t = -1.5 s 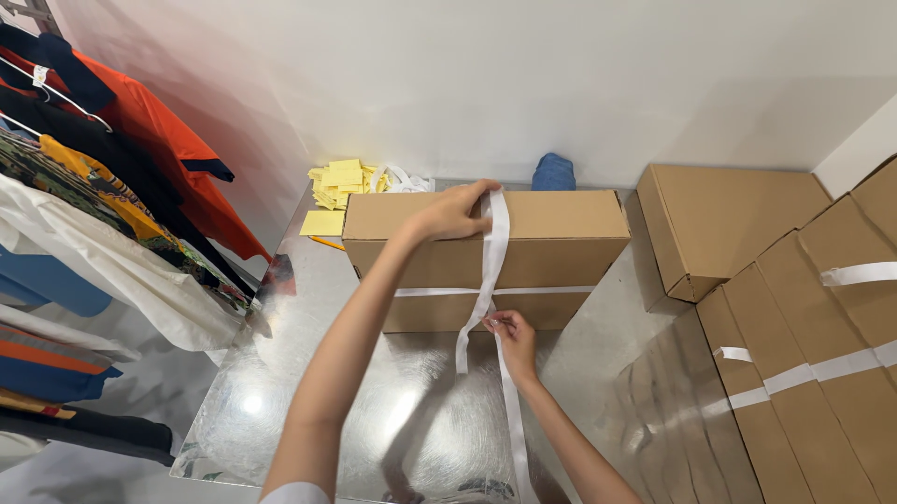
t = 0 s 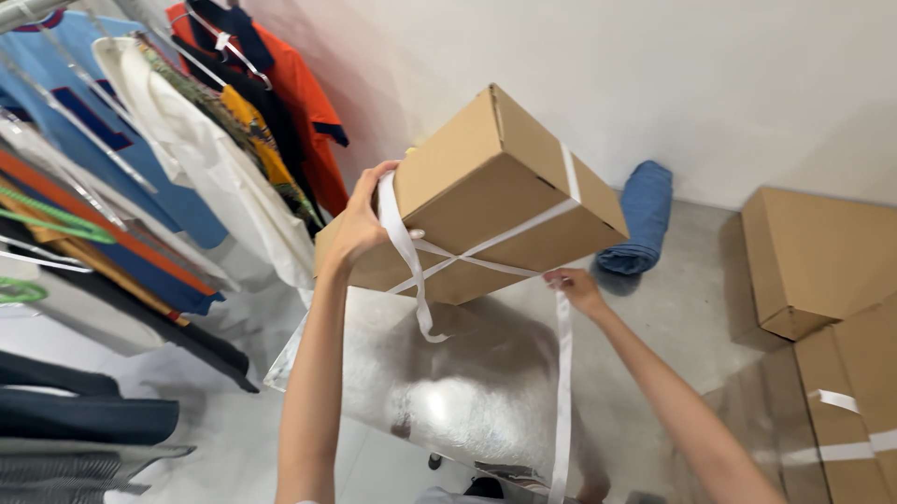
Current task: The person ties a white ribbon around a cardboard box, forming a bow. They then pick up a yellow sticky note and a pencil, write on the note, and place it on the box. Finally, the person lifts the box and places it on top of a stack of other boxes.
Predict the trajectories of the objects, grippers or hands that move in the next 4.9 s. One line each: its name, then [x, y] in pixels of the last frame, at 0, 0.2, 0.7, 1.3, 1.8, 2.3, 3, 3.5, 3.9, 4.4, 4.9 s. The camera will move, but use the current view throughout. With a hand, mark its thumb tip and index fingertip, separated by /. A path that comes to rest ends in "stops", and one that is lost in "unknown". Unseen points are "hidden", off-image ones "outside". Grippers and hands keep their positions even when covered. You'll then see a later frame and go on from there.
brown cardboard box: [469, 207] [476, 218] [486, 287] [527, 334] [538, 335] [540, 322] [540, 337] stops
white ribbon: [460, 258] [464, 271] [430, 308] [527, 335] [542, 342] [554, 305] [551, 338] [546, 329] [538, 332] stops
left hand: [421, 239]/[399, 162] [423, 257]/[406, 174] [448, 331]/[458, 232] [498, 370]/[541, 315] [516, 389]/[558, 340] [534, 390]/[565, 369] [538, 363]/[546, 342] [552, 290]/[549, 296] [550, 314]/[552, 296] stops
right hand: [557, 283]/[542, 275] [553, 276]/[547, 265] [598, 235]/[572, 257] [557, 208]/[559, 208] [541, 213]/[545, 211] [543, 284]/[547, 282] [551, 342]/[550, 339] [546, 340]/[545, 338] [531, 351]/[530, 350] [575, 356]/[567, 336] [531, 349]/[524, 336]

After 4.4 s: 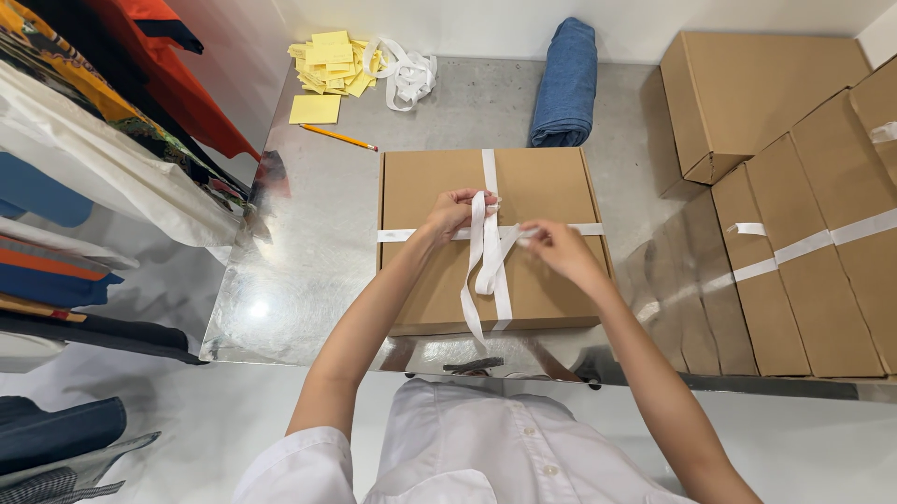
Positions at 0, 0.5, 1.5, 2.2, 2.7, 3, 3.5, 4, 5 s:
left hand: [495, 213]/[493, 195] [492, 213]/[491, 196] [486, 212]/[486, 195] [492, 213]/[482, 199] [490, 210]/[480, 200] [461, 211]/[465, 211] [456, 244]/[453, 247] [456, 242]/[451, 244] [443, 224]/[435, 220]
right hand: [530, 248]/[519, 229] [485, 252]/[476, 241] [488, 231]/[476, 239] [592, 209]/[609, 203] [507, 203]/[500, 204] [518, 205]/[518, 216] [521, 228]/[525, 235] [509, 239]/[511, 244] [515, 247]/[489, 231]

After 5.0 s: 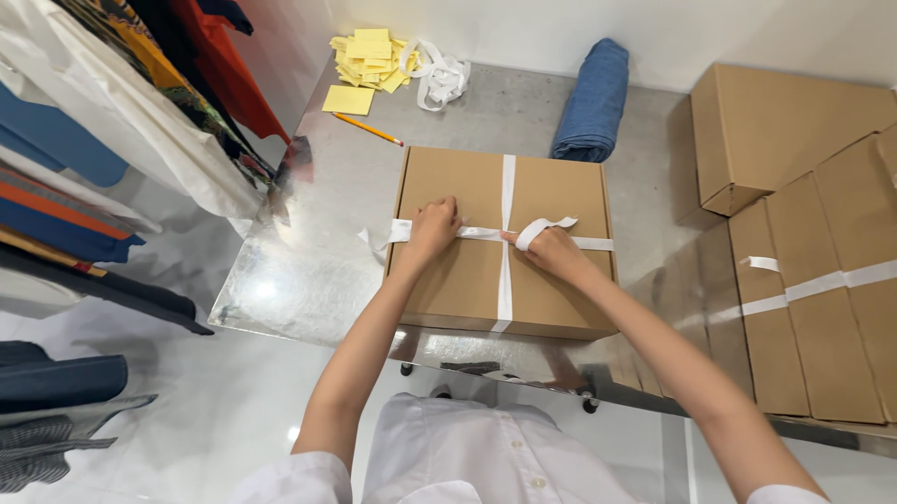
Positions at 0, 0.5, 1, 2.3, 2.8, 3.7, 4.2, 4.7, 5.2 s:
left hand: [460, 222]/[453, 217] [496, 248]/[497, 253] [487, 233]/[491, 234] [493, 214]/[494, 214] [489, 198]/[487, 197] [500, 207]/[480, 202] [512, 225]/[515, 223] stops
right hand: [527, 252]/[504, 234] [527, 251]/[506, 232] [520, 250]/[516, 239] [524, 251]/[507, 234] [521, 250]/[521, 244] [526, 249]/[518, 241] [525, 242]/[529, 239] [629, 256]/[639, 258] [540, 242]/[546, 233]

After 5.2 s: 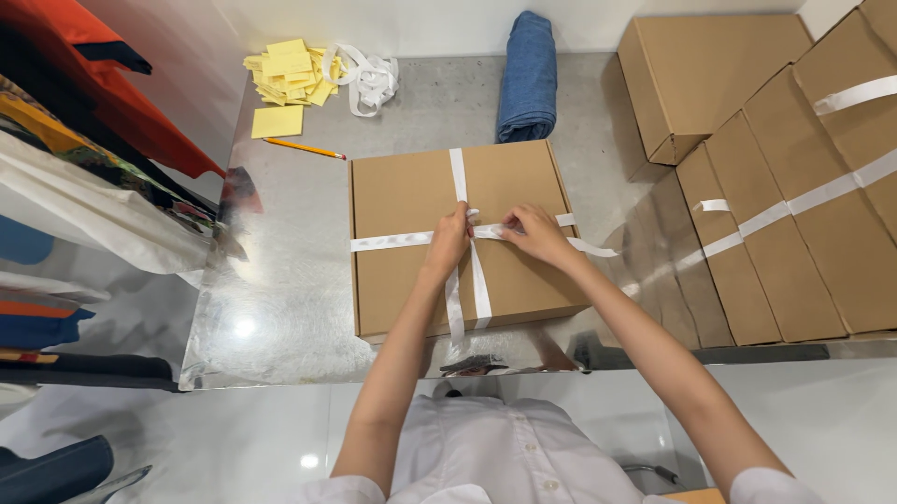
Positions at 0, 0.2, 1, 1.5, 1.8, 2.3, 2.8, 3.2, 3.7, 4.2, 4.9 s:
right hand: [500, 234]/[504, 223] [494, 238]/[506, 246] [478, 209]/[473, 206] [478, 219]/[469, 211] [475, 223]/[476, 212] [478, 228]/[483, 215] [468, 223]/[474, 193] [470, 224]/[459, 205] [461, 227]/[460, 222] [465, 225]/[459, 218] [469, 225]/[456, 224]

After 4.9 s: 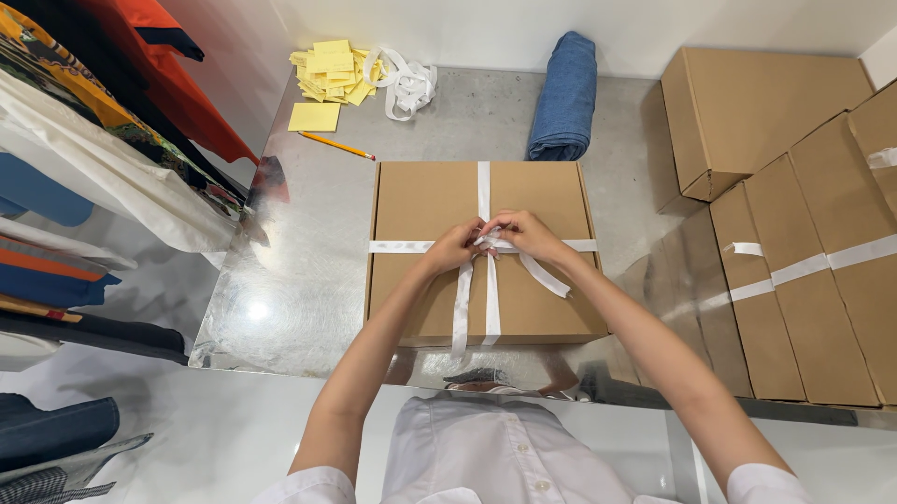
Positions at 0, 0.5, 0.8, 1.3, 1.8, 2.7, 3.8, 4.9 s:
left hand: [484, 248]/[492, 235] [482, 251]/[495, 236] [481, 251]/[489, 238] [489, 248]/[489, 239] [483, 240]/[482, 235] [480, 228]/[478, 223] [480, 236]/[483, 233] [484, 232]/[484, 219]
right hand: [494, 236]/[481, 234] [506, 240]/[497, 247] [505, 240]/[491, 232] [500, 235]/[492, 228] [488, 244]/[487, 229] [492, 230]/[497, 226] [495, 233]/[491, 225] [484, 233]/[486, 222]

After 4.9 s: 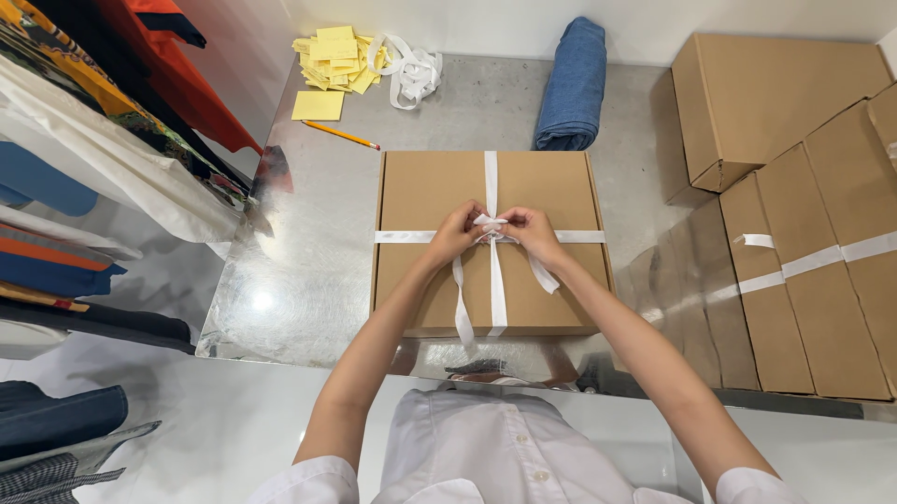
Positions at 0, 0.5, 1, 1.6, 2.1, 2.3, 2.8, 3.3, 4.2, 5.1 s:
left hand: [489, 227]/[489, 214] [489, 238]/[492, 219] [486, 235]/[494, 222] [489, 211]/[488, 211] [488, 224]/[482, 208] [471, 220]/[467, 211] [460, 222]/[457, 216] [467, 228]/[460, 215] [472, 225]/[468, 214] [466, 228]/[462, 226]
right hand: [490, 227]/[492, 217] [497, 219]/[493, 213] [507, 228]/[495, 233] [508, 233]/[498, 232] [503, 230]/[497, 234] [510, 229]/[506, 236] [532, 227]/[531, 229] [524, 204]/[525, 200] [520, 227]/[523, 221] [494, 247]/[492, 242]

